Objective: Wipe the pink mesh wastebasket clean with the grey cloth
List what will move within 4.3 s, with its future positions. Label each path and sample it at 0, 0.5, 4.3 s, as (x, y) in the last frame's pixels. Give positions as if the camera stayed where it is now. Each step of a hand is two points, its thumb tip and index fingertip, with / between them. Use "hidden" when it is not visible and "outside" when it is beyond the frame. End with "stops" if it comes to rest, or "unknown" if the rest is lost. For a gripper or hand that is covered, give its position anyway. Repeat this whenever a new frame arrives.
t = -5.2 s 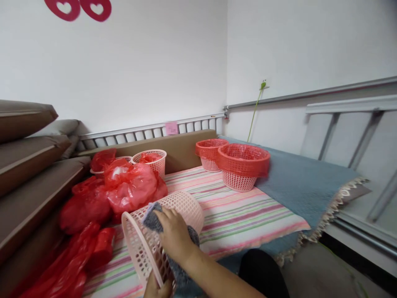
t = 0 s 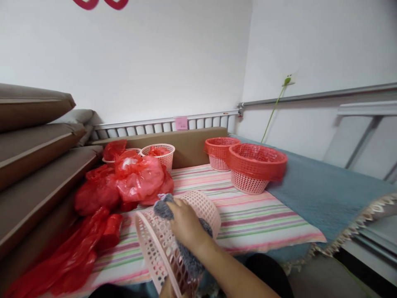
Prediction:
grey cloth: (184, 235) (209, 212) (176, 237)
right hand: (175, 215)/(166, 204) (209, 197)/(204, 190) (165, 234)/(154, 214)

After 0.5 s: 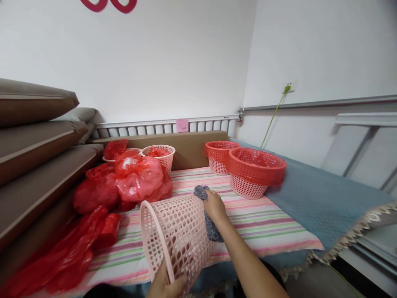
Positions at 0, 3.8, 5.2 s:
grey cloth: (208, 215) (176, 237) (184, 240)
right hand: (209, 200)/(203, 192) (165, 234)/(154, 214) (177, 218)/(170, 203)

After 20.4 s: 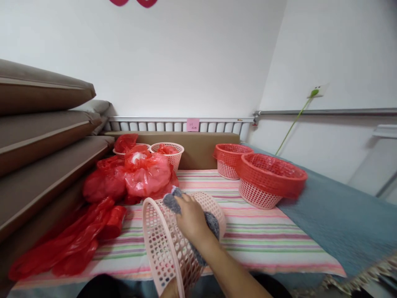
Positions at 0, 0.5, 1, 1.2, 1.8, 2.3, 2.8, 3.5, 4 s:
pink mesh wastebasket: hidden (179, 234) (182, 228) (189, 231) (188, 238) (193, 237) (188, 233) (166, 235) (195, 243)
grey cloth: (192, 223) (197, 239) (211, 237) (219, 224) (223, 201) (215, 203) (223, 216) (203, 222) (219, 205)
right hand: (180, 212)/(173, 199) (191, 219)/(180, 197) (197, 218)/(193, 199) (209, 209)/(201, 192) (210, 193)/(210, 175) (209, 192)/(206, 175) (218, 196)/(219, 188) (198, 201)/(197, 194) (206, 187)/(202, 176)

